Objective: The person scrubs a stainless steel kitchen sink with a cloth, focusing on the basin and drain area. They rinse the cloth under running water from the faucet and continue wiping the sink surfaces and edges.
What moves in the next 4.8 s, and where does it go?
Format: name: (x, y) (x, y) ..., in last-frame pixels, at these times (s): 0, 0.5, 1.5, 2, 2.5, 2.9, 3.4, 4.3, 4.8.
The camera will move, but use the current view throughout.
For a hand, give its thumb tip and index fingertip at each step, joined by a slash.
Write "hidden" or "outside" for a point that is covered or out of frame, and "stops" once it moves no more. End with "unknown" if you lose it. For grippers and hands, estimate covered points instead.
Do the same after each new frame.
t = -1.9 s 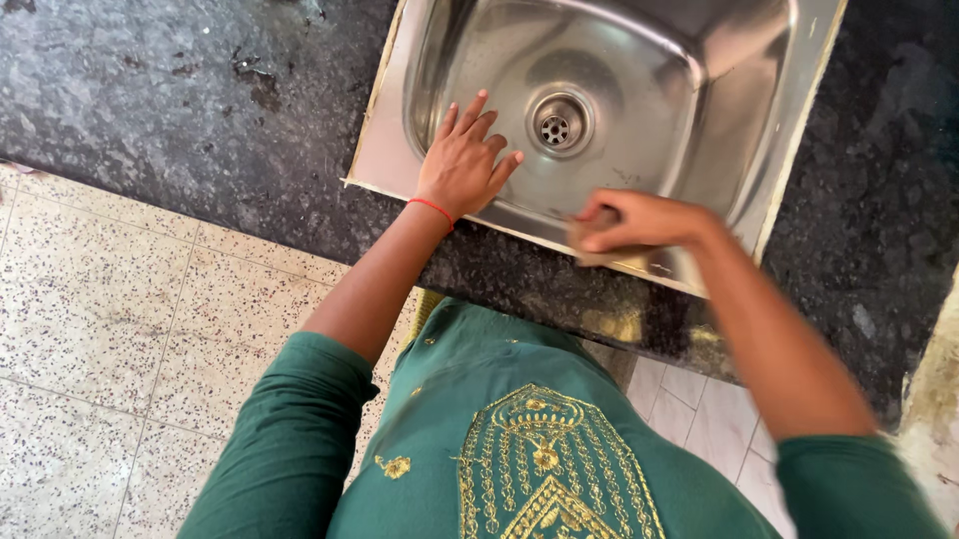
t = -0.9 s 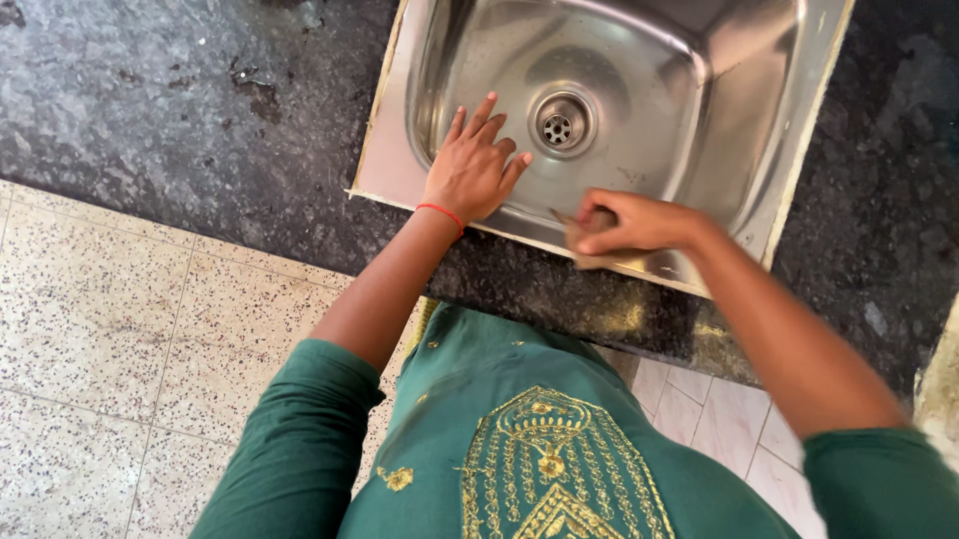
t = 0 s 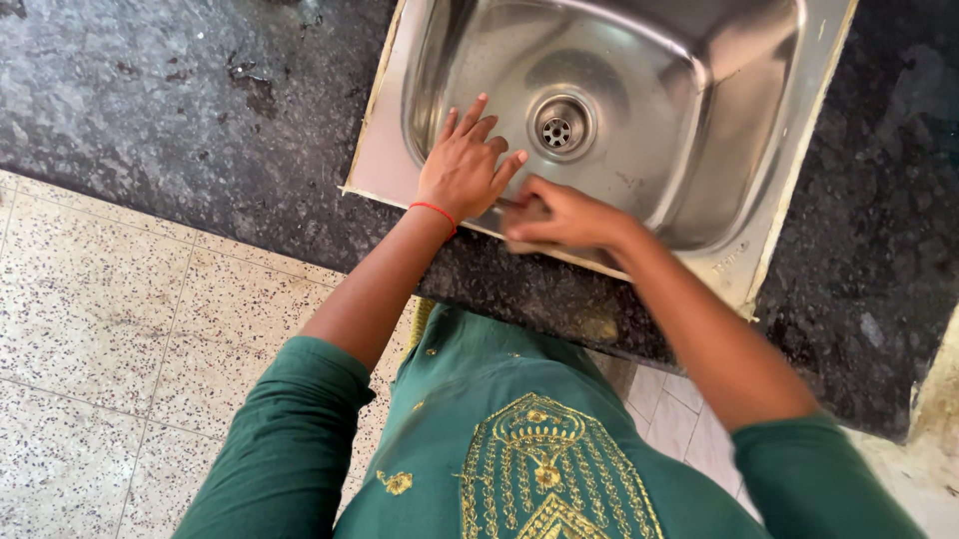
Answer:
brown cloth: (527, 225) (628, 255) (551, 232) (611, 248) (498, 224) (502, 221) (588, 245) (515, 222) (636, 261)
right hand: (516, 236)/(519, 198) (610, 267)/(604, 236) (539, 247)/(541, 219) (586, 260)/(587, 232) (473, 228)/(466, 214) (490, 233)/(487, 206) (566, 256)/(569, 225) (502, 239)/(502, 203) (617, 279)/(616, 242)

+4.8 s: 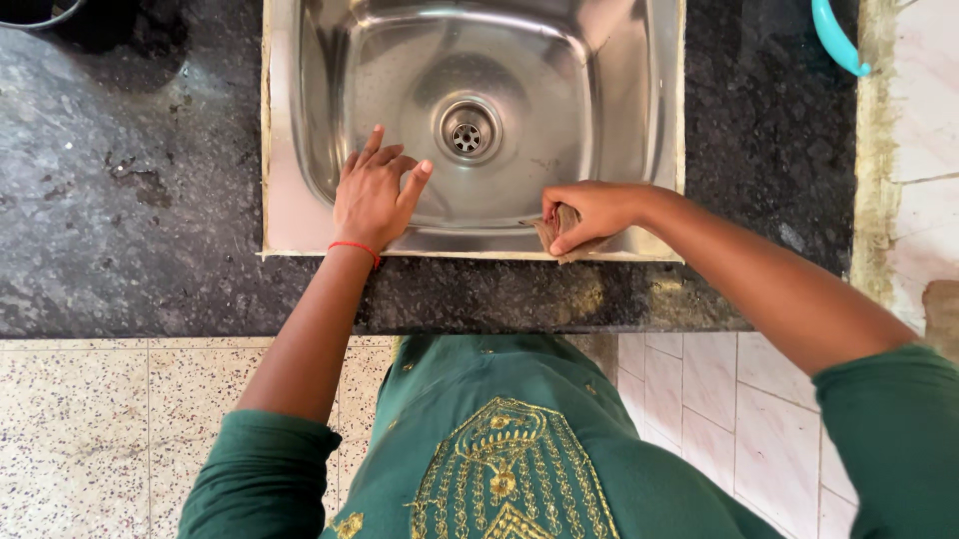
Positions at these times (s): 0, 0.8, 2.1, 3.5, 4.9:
brown cloth: (565, 232) (616, 193) (673, 33) outside outside
left hand: (427, 163)/(416, 164) (490, 163)/(475, 164) (551, 97)/(539, 100) outside outside
right hand: (550, 253)/(543, 219) (548, 236)/(559, 203) (611, 78)/(628, 21) outside outside

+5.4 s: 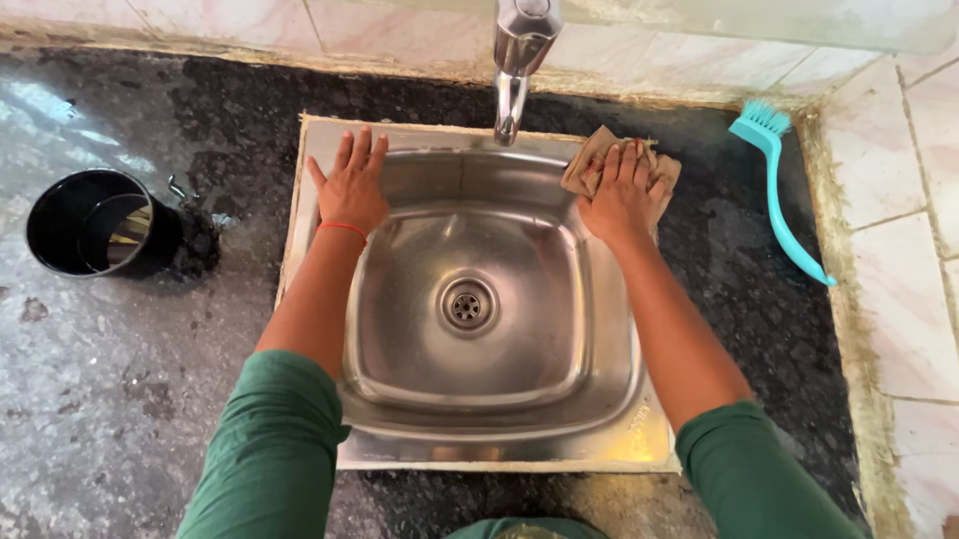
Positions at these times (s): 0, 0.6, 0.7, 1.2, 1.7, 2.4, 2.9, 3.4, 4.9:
brown cloth: (620, 171) (451, 166) (460, 165) (593, 169) (401, 154) (560, 168) (398, 157) (555, 155) (413, 147)
left hand: (371, 192)/(383, 138) (375, 212)/(384, 156) (368, 215)/(375, 157) (333, 223)/(317, 153) (337, 223)/(318, 155) (341, 223)/(322, 154) (339, 224)/(322, 154) (337, 223)/(319, 152) (336, 194)/(296, 145)
right hand: (582, 199)/(619, 145) (439, 197)/(433, 140) (453, 200)/(446, 141) (552, 194)/(584, 139) (384, 186)/(379, 128) (519, 188)/(553, 136) (387, 191)/(375, 132) (511, 168)/(536, 132) (365, 164)/(386, 123)

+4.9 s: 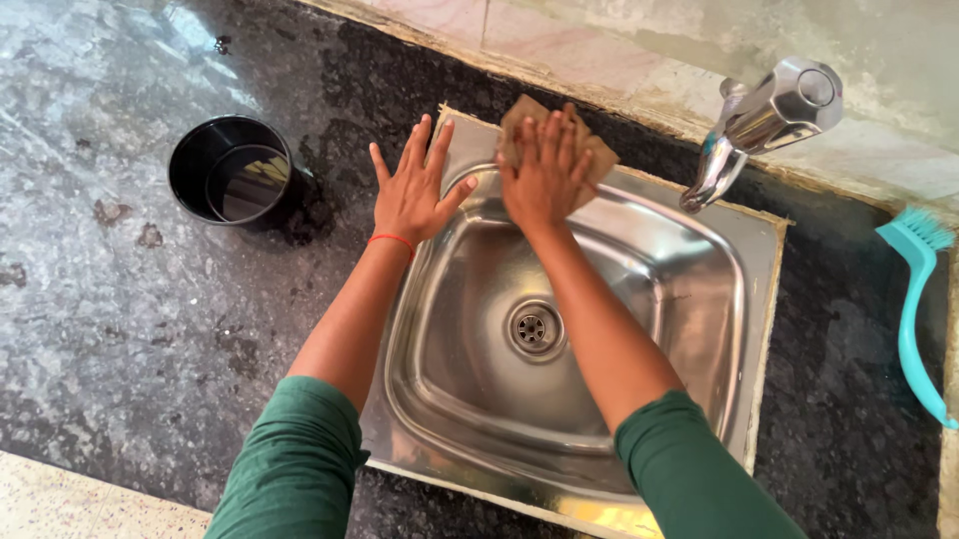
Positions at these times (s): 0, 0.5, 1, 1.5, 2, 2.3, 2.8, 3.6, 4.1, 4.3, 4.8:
brown cloth: (554, 147) (484, 158) (407, 300) (468, 162) (420, 343) (417, 438) (602, 443) (859, 97) (861, 93) (838, 58) (822, 161)
left hand: (475, 181)/(446, 122) (456, 172)/(428, 118) (404, 213)/(414, 176) (411, 230)/(402, 183) (428, 292)/(441, 256) (449, 367)/(456, 322) (525, 328)/(517, 276) (784, 115)/(787, 70) (762, 103)/(767, 61) (755, 112)/(771, 62) (737, 178)/(756, 123)
right hand: (501, 153)/(532, 115) (432, 187)/(433, 139) (388, 339)/(382, 291) (442, 195)/(440, 151) (400, 387)/(392, 341) (431, 470)/(394, 448) (612, 438)/(591, 426) (792, 80)/(815, 69) (835, 137)/(856, 83) (819, 71)/(846, 27) (779, 175)/(836, 118)

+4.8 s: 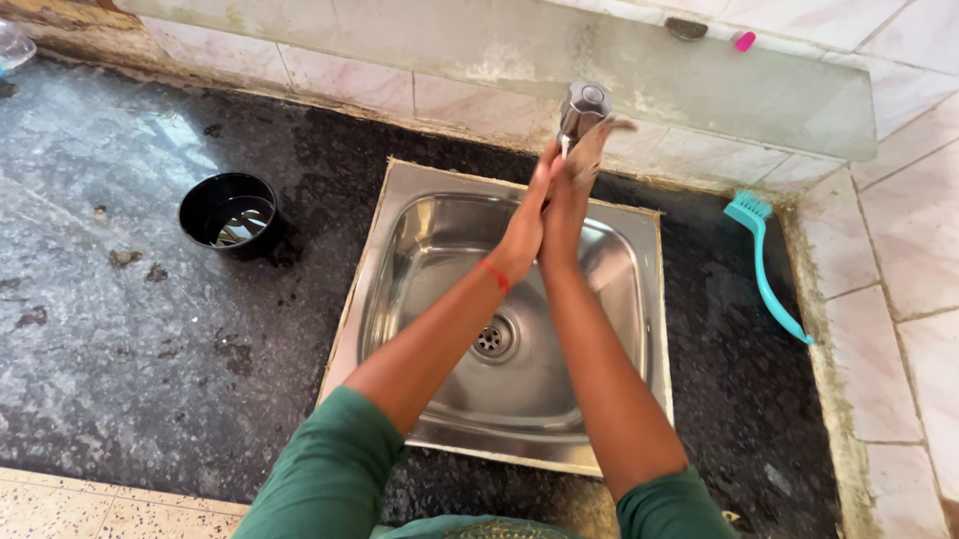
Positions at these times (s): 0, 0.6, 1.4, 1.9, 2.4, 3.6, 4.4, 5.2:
brown cloth: (587, 153) (575, 157) (515, 163) (577, 187) (578, 231) (558, 207) (573, 213) (628, 188)
left hand: (541, 166)/(556, 144) (544, 178)/(557, 161) (526, 184)/(512, 134) (542, 236)/(565, 170) (554, 240)/(557, 179) (533, 189)/(537, 181) (545, 192)/(549, 216) (549, 182)/(553, 163)
right hand: (562, 160)/(591, 132) (543, 167)/(577, 136) (610, 207)/(576, 188) (620, 203)/(603, 184) (592, 214)/(598, 184) (584, 197)/(596, 177) (612, 196)/(595, 190) (609, 220)/(624, 193)

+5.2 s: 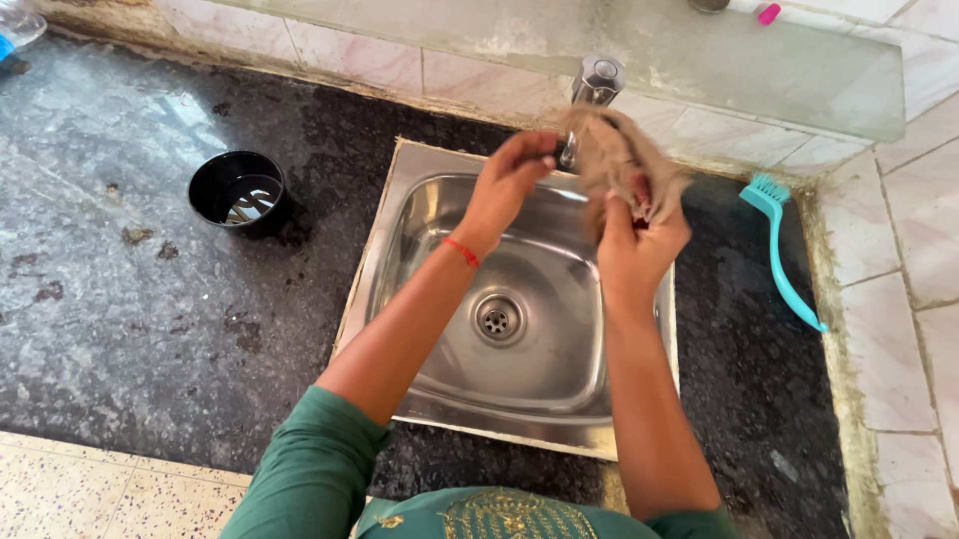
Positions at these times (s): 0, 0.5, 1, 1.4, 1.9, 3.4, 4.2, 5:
brown cloth: (622, 162) (581, 168) (571, 211) (578, 196) (587, 146) (612, 125) (613, 149) (564, 195)
left hand: (543, 156)/(549, 138) (546, 156)/(558, 162) (529, 169)/(516, 163) (548, 183)/(546, 165) (498, 165)/(510, 152) (565, 103)/(581, 84) (586, 145)/(570, 109) (522, 184)/(534, 165)
right hand: (603, 194)/(618, 166) (564, 215)/(546, 180) (603, 203)/(589, 185) (585, 200)/(592, 176) (539, 180)/(532, 151) (611, 116)/(597, 99) (605, 155)/(596, 135) (557, 202)/(548, 163)

